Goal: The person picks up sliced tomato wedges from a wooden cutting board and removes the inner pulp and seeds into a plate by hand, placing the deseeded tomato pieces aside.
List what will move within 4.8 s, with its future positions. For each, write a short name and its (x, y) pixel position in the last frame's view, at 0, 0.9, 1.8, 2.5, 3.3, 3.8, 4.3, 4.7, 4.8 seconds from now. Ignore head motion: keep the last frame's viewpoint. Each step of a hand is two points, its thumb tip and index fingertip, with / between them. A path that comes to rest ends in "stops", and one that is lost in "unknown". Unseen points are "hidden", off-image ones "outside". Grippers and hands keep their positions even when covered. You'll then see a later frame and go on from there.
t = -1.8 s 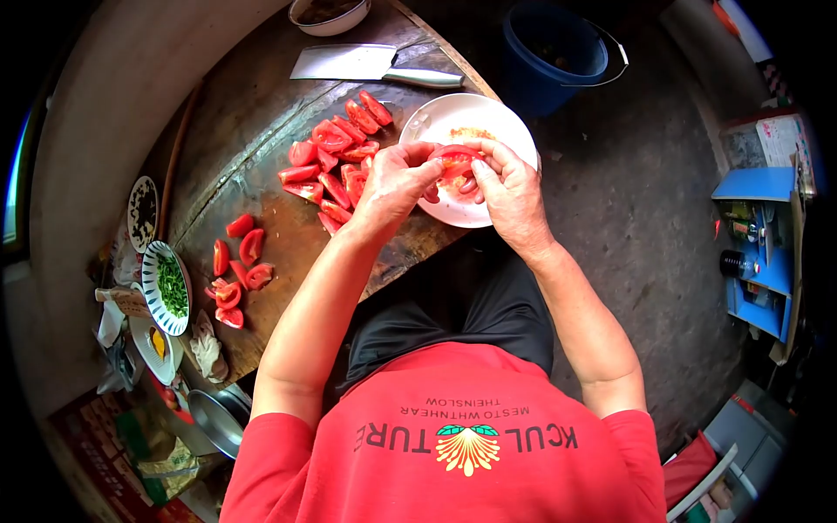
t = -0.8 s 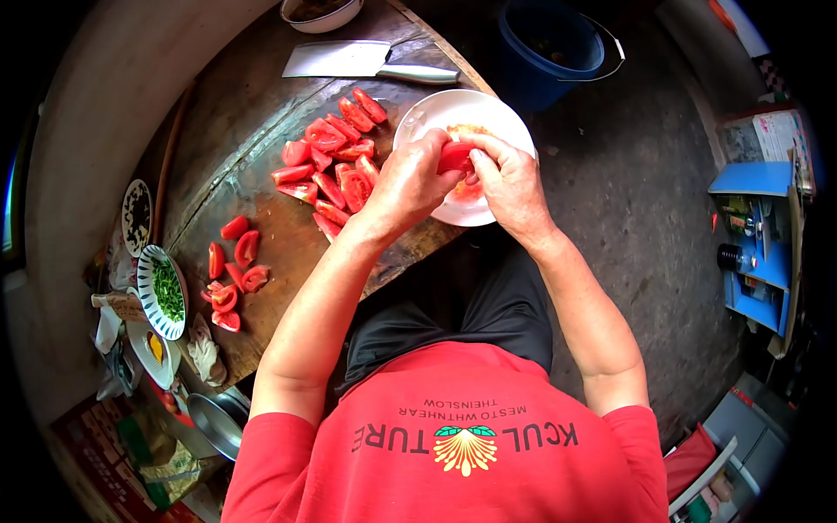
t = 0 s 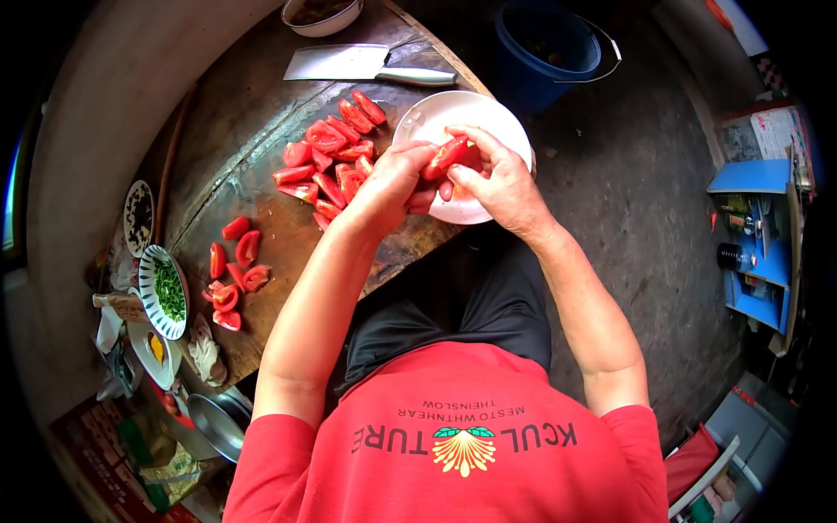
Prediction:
red tomato wedge: (445, 157) (450, 159) (457, 158) hidden hidden (270, 228) stops
red tomato wedge: (299, 191) (299, 191) (299, 191) (299, 191) (295, 184) (450, 155) (468, 154) (462, 154) (459, 153)
left hand: (437, 150)/(448, 164) (441, 149)/(448, 155) (442, 169)/(445, 141) (279, 211)/(270, 190) (285, 190)/(288, 181) (470, 160)/(447, 154) (472, 164)/(461, 153) (452, 167)/(460, 150) (447, 167)/(456, 143)
right hand: (455, 169)/(454, 138) (468, 157)/(457, 136) (461, 165)/(455, 145) (464, 181)/(460, 172) (429, 188)/(424, 173) (475, 149)/(467, 143) (484, 152)/(478, 142) stops

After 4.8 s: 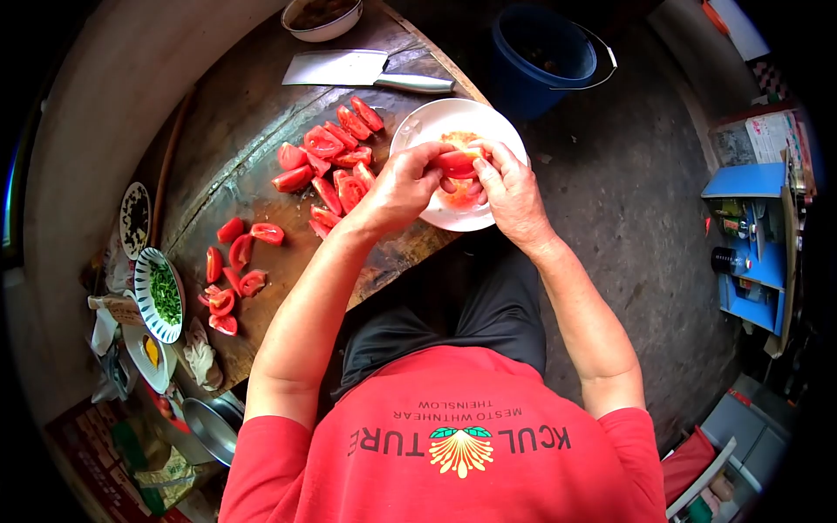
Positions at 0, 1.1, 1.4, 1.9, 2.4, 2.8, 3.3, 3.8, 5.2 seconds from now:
left hand: (444, 174)/(453, 151) (459, 175)/(465, 154) (463, 163)/(459, 150) (473, 165)/(459, 141) (461, 173)/(473, 143) (444, 180)/(469, 137) (451, 182)/(470, 134) (468, 163)/(472, 138) (453, 160)/(462, 143)
right hand: (476, 163)/(474, 149) (484, 168)/(474, 148) (480, 165)/(470, 143) (481, 154)/(468, 133) (470, 161)/(464, 137) (476, 165)/(464, 137) (464, 168)/(469, 134) (472, 172)/(459, 126) (471, 170)/(462, 130)

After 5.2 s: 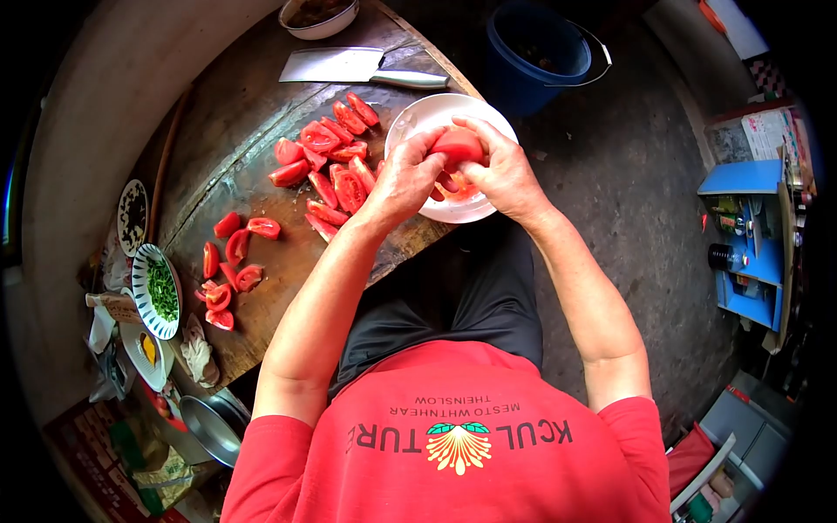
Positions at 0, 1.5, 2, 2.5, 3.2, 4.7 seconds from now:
red tomato wedge: (456, 146) (449, 140) (428, 141) (257, 223) hidden (249, 221)
red tomato wedge: (289, 173) (289, 173) (289, 173) (289, 173) (288, 165) (450, 149)
left hand: (447, 153)/(456, 136) (445, 148)/(456, 145) (425, 152)/(433, 151) (263, 221)/(265, 215) (288, 175)/(288, 165) (446, 148)/(430, 144)
right hand: (464, 162)/(455, 123) (464, 154)/(457, 127) (479, 158)/(476, 136) (449, 211)/(445, 196) (428, 190)/(419, 176) (464, 143)/(449, 138)

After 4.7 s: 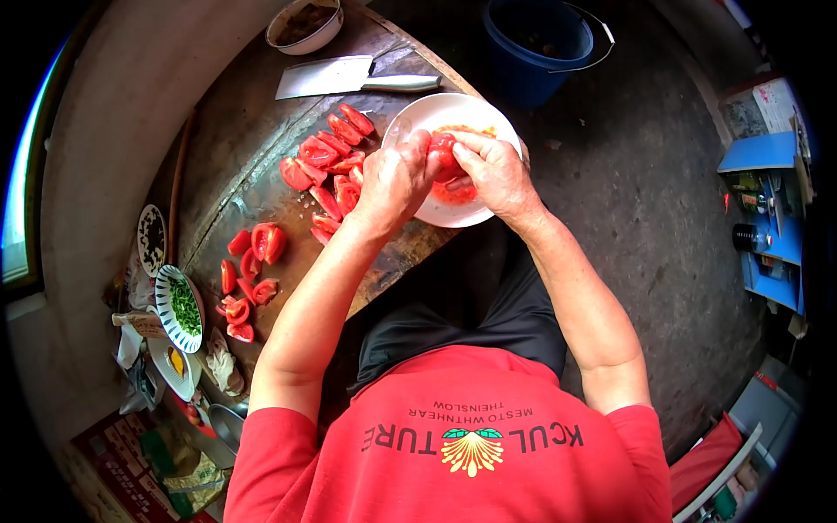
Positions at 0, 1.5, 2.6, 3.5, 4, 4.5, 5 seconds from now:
red tomato wedge: (443, 153) (455, 147) (407, 150) (279, 261) stops
red tomato wedge: (326, 224) (326, 224) (326, 224) (326, 224) (336, 227) (408, 173) (450, 159)
left hand: (439, 152)/(423, 149) (428, 146)/(441, 123) (384, 167)/(387, 172) (319, 241)/(297, 226) (333, 231)/(330, 224) (398, 166)/(401, 169) (440, 168)/(445, 160)
right hand: (456, 146)/(441, 141) (453, 150)/(457, 130) (464, 149)/(467, 142) (391, 284)/(390, 279) (421, 275)/(420, 271) (427, 167)/(421, 156) (464, 162)/(455, 157)

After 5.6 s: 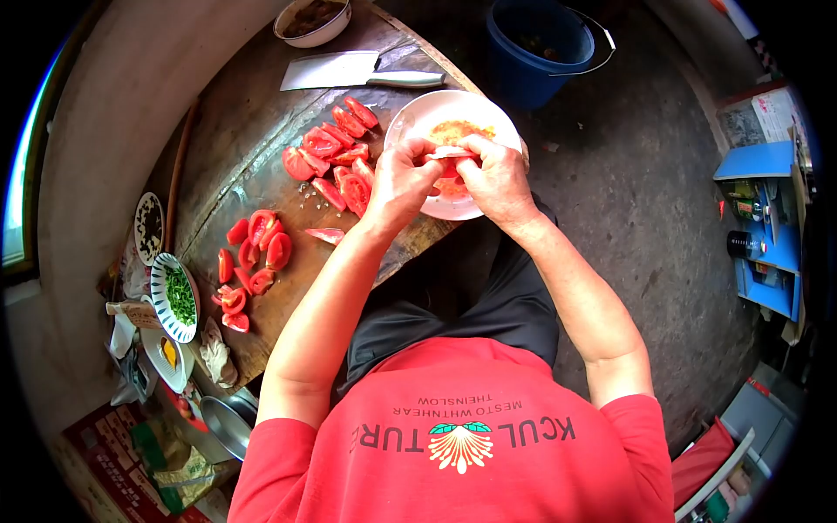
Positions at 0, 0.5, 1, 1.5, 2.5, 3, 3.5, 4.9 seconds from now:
red tomato wedge: (447, 154) (460, 155) (459, 149) (447, 162) (455, 158) (452, 152) (422, 149) (294, 258)
left hand: (449, 156)/(447, 154) (452, 150)/(448, 153) (455, 149)/(457, 138) (443, 147)/(441, 156) (443, 153)/(450, 145) (443, 140)/(448, 134) (409, 137)/(424, 136) (272, 264)/(271, 251)
right hand: (463, 154)/(456, 148) (463, 156)/(461, 147) (465, 140)/(462, 138) (452, 153)/(449, 159) (453, 160)/(445, 156) (463, 140)/(455, 129) (459, 130)/(453, 125) (357, 221)/(356, 211)

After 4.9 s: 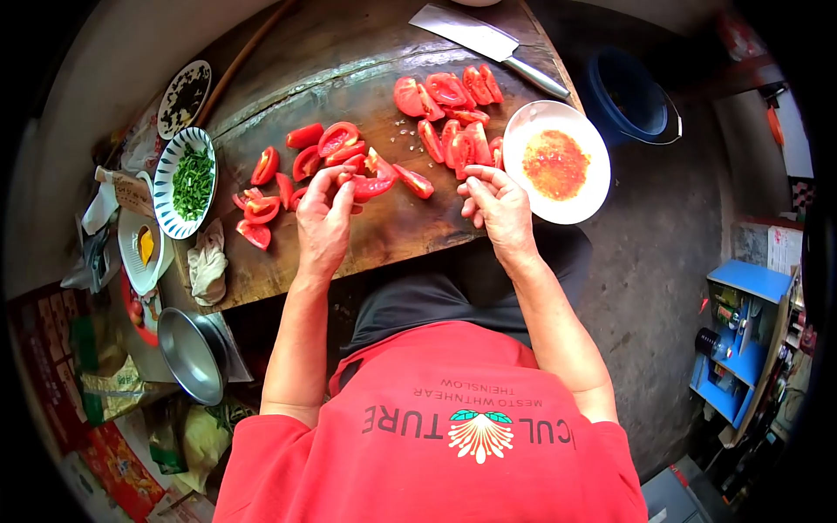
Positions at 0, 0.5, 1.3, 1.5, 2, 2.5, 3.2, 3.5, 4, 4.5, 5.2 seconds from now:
red tomato wedge: (337, 137) (337, 137) (337, 137) (337, 134) (320, 126) stops
red tomato wedge: (368, 187) (491, 188) (388, 202) (364, 206) (311, 216) stops
red tomato wedge: (413, 180) (413, 180) (413, 180) (417, 181) (489, 158) (547, 160) (554, 164) (556, 160) (558, 165) (564, 164) (564, 174)
left hand: (355, 183)/(360, 169) (479, 186)/(485, 170) (358, 191)/(346, 155) (373, 171)/(373, 138) (441, 160)/(436, 130) (543, 162)/(545, 161) (560, 154)/(551, 168) (560, 153)/(555, 164) (565, 162)/(556, 169) (567, 169)/(558, 171) (564, 162)/(565, 166)
right hand: (467, 179)/(463, 170) (515, 153)/(499, 154) (419, 199)/(431, 168) (424, 188)/(431, 176) (503, 165)/(494, 165) (562, 169)/(558, 163) (565, 166)/(561, 148) (566, 163)/(562, 146) (575, 157)/(567, 151) (574, 165)/(566, 156) (576, 169)/(573, 160)

